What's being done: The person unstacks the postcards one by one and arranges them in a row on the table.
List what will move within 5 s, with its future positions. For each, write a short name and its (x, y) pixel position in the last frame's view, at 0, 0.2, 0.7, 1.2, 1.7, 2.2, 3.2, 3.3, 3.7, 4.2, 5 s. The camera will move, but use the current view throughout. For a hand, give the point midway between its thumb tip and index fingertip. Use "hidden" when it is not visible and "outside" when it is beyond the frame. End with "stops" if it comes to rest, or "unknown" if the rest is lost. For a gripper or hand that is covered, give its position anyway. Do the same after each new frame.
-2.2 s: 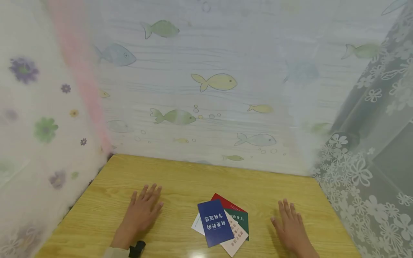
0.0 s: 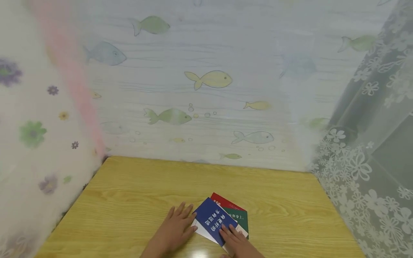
left hand: (196, 220) (195, 224) (195, 236) (193, 230) (193, 221) (196, 221) (194, 223) (193, 223) (192, 224) (191, 221) (189, 215)
right hand: (217, 242) (218, 241) (218, 241) (225, 230) (229, 227) (228, 229) (226, 226) (226, 226) (226, 226) (227, 224) (226, 218)

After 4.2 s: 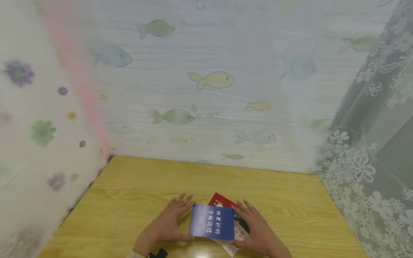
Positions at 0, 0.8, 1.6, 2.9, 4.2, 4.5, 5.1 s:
blue postcard with white characters: (212, 221) (210, 216) (208, 211) (203, 203) (200, 193) (199, 189) (197, 184)
left hand: (193, 220) (191, 214) (190, 210) (186, 202) (183, 191) (182, 188) (181, 182)
right hand: (229, 224) (227, 217) (226, 212) (220, 204) (215, 194) (214, 191) (211, 185)

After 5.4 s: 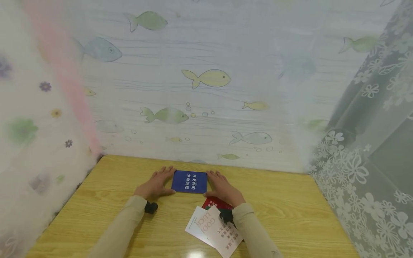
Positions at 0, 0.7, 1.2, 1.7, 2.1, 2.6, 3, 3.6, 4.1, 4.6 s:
blue postcard with white characters: (190, 182) (192, 175) stops
pale pink Good Luck postcard: (219, 231) (219, 231) (219, 231) (219, 231) (219, 231) (219, 231) (219, 231) (216, 230) (214, 235) (216, 239)
left hand: (174, 180) (177, 173) (177, 174) (177, 172) (177, 173) (187, 185) (198, 207) (201, 223) (199, 246) (196, 235)
right hand: (204, 183) (206, 177) (205, 177) (205, 175) (205, 174) (210, 181) (222, 207) (222, 238) (218, 240) (230, 239)

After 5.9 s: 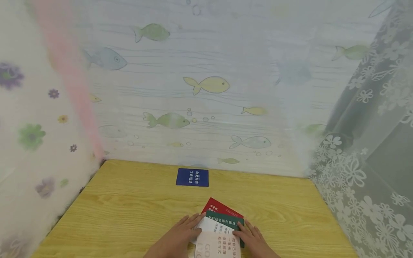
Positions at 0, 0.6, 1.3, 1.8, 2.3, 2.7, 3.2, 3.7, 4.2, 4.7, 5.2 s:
pale pink Good Luck postcard: (218, 247) (216, 244) (213, 238) (213, 234) (213, 232) (212, 230) (211, 224) (213, 218) (213, 216) (214, 212) (217, 205)
left hand: (204, 246) (201, 241) (198, 234) (196, 229) (194, 228) (193, 225) (193, 221) (194, 215) (195, 214) (196, 210) (200, 203)
right hand: (230, 248) (229, 244) (230, 239) (229, 235) (230, 232) (229, 230) (228, 226) (229, 218) (228, 216) (229, 213) (232, 205)

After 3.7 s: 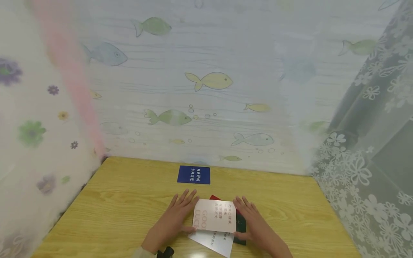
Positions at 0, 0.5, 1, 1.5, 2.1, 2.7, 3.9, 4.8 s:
pale pink Good Luck postcard: (214, 216) (214, 214) (216, 210) (219, 202) (224, 192) (227, 185) (227, 183) (226, 179)
left hand: (196, 213) (197, 211) (198, 207) (202, 200) (208, 189) (211, 183) (212, 182) unknown
right hand: (231, 216) (230, 214) (231, 211) (234, 203) (238, 193) (240, 187) unknown

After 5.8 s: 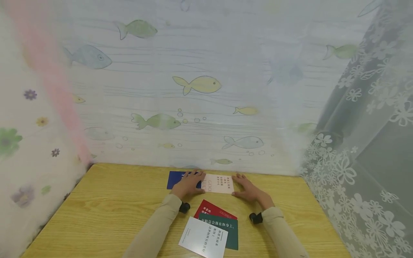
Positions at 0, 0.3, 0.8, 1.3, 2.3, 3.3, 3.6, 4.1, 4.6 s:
left hand: (204, 183) (202, 185) (197, 197) (194, 219) (189, 237) (187, 240) (187, 241) (188, 236) (187, 231)
right hand: (231, 185) (232, 186) (231, 200) (222, 226) (221, 251) (220, 248) (220, 246) (220, 240) (220, 235)

